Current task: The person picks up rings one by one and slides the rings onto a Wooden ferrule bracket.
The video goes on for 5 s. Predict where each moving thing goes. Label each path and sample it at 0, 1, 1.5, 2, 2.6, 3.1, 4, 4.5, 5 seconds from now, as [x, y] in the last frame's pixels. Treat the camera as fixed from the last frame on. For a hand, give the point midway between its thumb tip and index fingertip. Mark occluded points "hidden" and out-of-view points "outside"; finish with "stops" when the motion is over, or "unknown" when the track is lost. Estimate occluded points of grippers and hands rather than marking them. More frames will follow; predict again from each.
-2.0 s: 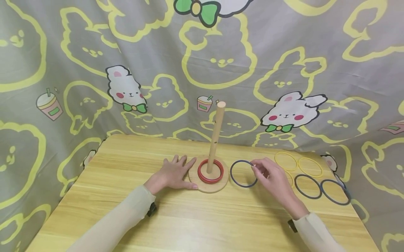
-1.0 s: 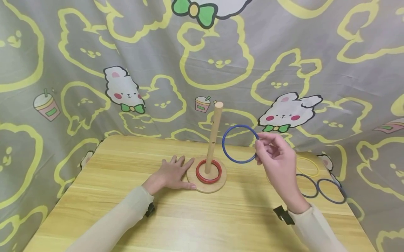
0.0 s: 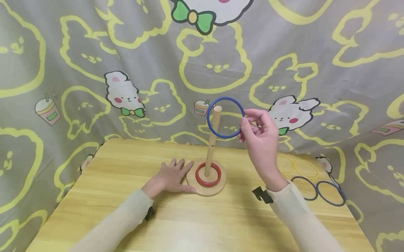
blue plastic ring: [226, 118] [211, 137] [211, 153] [212, 164] [208, 173] stops
yellow plastic ring: [278, 181] [278, 181] [278, 181] [278, 181] [278, 181] [278, 181] [278, 181] [278, 182] [267, 181]
right hand: [243, 116] [225, 134] [222, 150] [223, 163] [220, 170] [220, 169] [260, 174] [273, 187] [265, 188]

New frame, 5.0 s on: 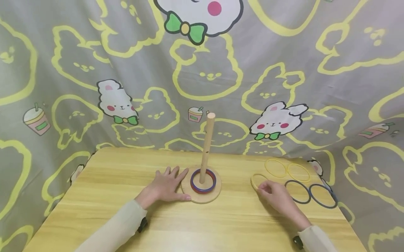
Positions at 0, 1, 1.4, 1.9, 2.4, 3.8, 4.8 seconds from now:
yellow plastic ring: [261, 185] [234, 194] [226, 189] [220, 152] [214, 124] [206, 170] [204, 179]
right hand: [260, 192] [243, 187] [237, 178] [235, 145] [230, 122] [218, 168] [216, 175]

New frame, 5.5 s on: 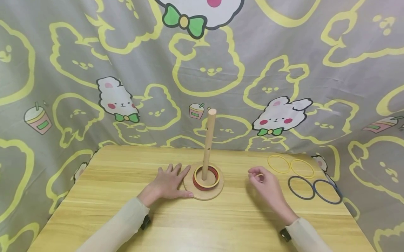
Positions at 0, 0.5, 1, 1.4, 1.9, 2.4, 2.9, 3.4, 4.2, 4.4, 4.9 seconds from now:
blue plastic ring: [301, 188] [301, 188] [300, 187] [292, 186] [276, 185] [252, 186] [234, 165] [227, 138] [213, 130] [212, 137] [207, 157]
right hand: [251, 176] [285, 183] [297, 194] [289, 193] [279, 184] [265, 179] [251, 158] [244, 132] [229, 126] [226, 133] [221, 153]

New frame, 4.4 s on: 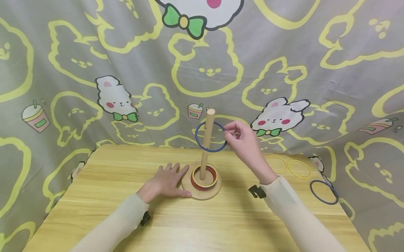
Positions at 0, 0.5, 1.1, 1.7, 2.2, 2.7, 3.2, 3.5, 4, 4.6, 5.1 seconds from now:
blue plastic ring: [211, 137] [205, 157] [208, 170] [204, 176] stops
yellow plastic ring: [276, 165] [276, 165] [276, 165] [276, 165] [276, 165] [276, 165] [276, 165] [276, 164] [273, 166] [253, 174] [238, 185]
right hand: [225, 133] [219, 153] [221, 166] [216, 171] [218, 171] [238, 167] [267, 164] [276, 167] [272, 175] [259, 176] [248, 179]

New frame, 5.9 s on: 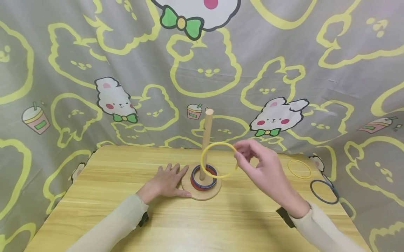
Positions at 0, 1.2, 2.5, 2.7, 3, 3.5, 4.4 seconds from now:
yellow plastic ring: [220, 160] [211, 134] [205, 174] stops
right hand: [235, 153] [226, 133] [217, 170] [217, 171] [217, 172] [218, 172] [257, 173]

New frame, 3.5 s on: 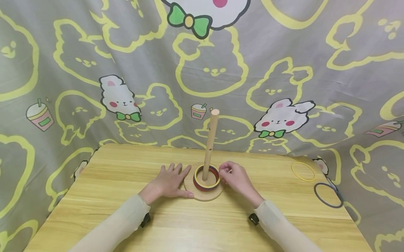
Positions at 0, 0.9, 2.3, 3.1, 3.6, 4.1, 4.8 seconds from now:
blue plastic ring: [328, 195] [328, 195] [327, 194] [301, 192] [270, 195] [248, 185] [230, 155]
right hand: [221, 173] [261, 174] [319, 197] [302, 196] [279, 191] [263, 179] [247, 148]

